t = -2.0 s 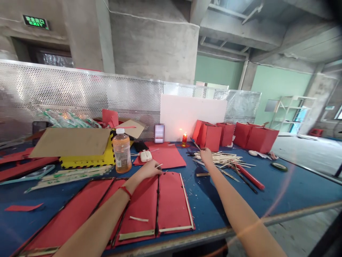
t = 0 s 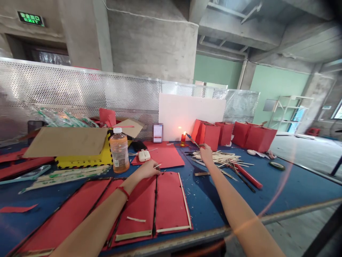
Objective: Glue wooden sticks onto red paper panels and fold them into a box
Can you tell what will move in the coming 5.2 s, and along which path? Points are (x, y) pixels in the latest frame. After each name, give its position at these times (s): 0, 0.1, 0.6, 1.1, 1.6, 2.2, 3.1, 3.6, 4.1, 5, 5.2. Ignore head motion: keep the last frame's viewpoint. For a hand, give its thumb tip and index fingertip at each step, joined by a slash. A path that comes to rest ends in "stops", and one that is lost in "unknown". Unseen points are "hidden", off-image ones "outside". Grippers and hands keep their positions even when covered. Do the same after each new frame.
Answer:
thin rod with black glue tip: (193, 141) (193, 141) (192, 142) (192, 142) (192, 142) (191, 143) (192, 143) (192, 143) (191, 142) (183, 142) (192, 154)
right hand: (202, 149)/(197, 146) (201, 149)/(197, 146) (199, 150)/(195, 146) (199, 150)/(195, 147) (199, 150)/(195, 147) (199, 150)/(195, 147) (198, 150)/(195, 147) (198, 150)/(195, 147) (198, 150)/(195, 147) (198, 153)/(198, 155) (202, 156)/(203, 160)

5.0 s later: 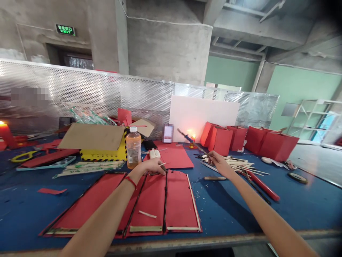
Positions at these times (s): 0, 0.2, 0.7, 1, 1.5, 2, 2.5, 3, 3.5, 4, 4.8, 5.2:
thin rod with black glue tip: (194, 144) (202, 156) (193, 168) (188, 169) (188, 169) (187, 169) (187, 169) (208, 143) (171, 155) (168, 153) (166, 155) (165, 155)
left hand: (165, 176)/(163, 174) (167, 175)/(163, 173) (166, 174)/(166, 171) (166, 173)/(166, 169) stops
right hand: (208, 156)/(209, 158) (213, 159)/(213, 163) (207, 164)/(209, 168) (206, 165)/(208, 169) (205, 164)/(207, 169) (205, 165)/(208, 169) (204, 165)/(208, 171) (215, 155)/(217, 163) (179, 169)/(179, 167) (170, 169)/(176, 172) unknown

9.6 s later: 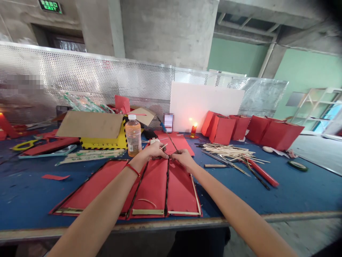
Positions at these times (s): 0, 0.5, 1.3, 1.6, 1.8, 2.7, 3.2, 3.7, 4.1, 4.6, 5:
thin rod with black glue tip: (173, 143) (174, 143) (175, 142) (175, 142) (175, 141) (205, 134) (204, 132) stops
short wooden stick: (164, 146) (166, 146) (166, 147) (165, 146) (165, 146) (166, 147) (170, 149) (178, 158) (182, 164) stops
left hand: (169, 159)/(164, 151) (169, 160)/(166, 152) (170, 160)/(166, 153) (170, 159)/(165, 152) (171, 159)/(165, 153) (166, 149)/(167, 151) (168, 151)/(171, 150) (181, 159)/(183, 157) (185, 166)/(189, 165) stops
right hand: (172, 156)/(171, 159) (170, 157)/(173, 159) (170, 156)/(174, 159) (172, 154)/(172, 157) (173, 150)/(173, 156) (212, 147)/(207, 143) stops

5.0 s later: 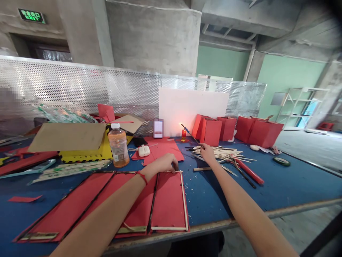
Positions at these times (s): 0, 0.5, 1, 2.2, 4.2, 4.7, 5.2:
thin rod with black glue tip: (192, 136) (191, 137) (191, 137) (191, 137) (188, 164) stops
small metal knife: (203, 169) (203, 169) (203, 169) (203, 169) (176, 161) stops
right hand: (201, 148)/(197, 144) (201, 148)/(197, 145) (201, 148)/(197, 145) (201, 148)/(197, 145) (175, 148)/(177, 161) (181, 141)/(181, 155) (179, 143)/(178, 155)

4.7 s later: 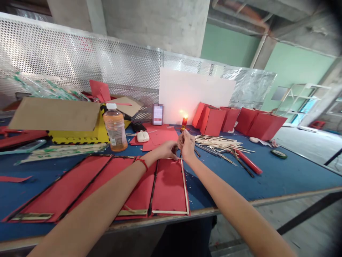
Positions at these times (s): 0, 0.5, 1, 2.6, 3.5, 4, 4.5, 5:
short wooden stick: (176, 158) (176, 159) (176, 158) (176, 159) (178, 158) (178, 151) (182, 169) (176, 177)
joined red paper panels: (116, 188) (116, 188) (116, 188) (116, 188) (116, 188) (114, 187) (87, 193) (87, 193)
small metal knife: (182, 146) (181, 147) (181, 146) (180, 146) (185, 143) (187, 185) (197, 156) (179, 167)
left hand: (179, 160)/(177, 154) (178, 160)/(176, 154) (178, 159)/(176, 154) (175, 159)/(176, 156) (177, 160)/(173, 155) (175, 152)/(173, 149) (180, 165)/(179, 163) (178, 163)/(176, 163)
right hand: (185, 128)/(183, 142) (182, 129)/(180, 142) (182, 129)/(183, 141) (181, 128)/(182, 140) (188, 123)/(188, 137) (178, 195)/(187, 189) (193, 152)/(199, 164) (174, 157)/(184, 163)

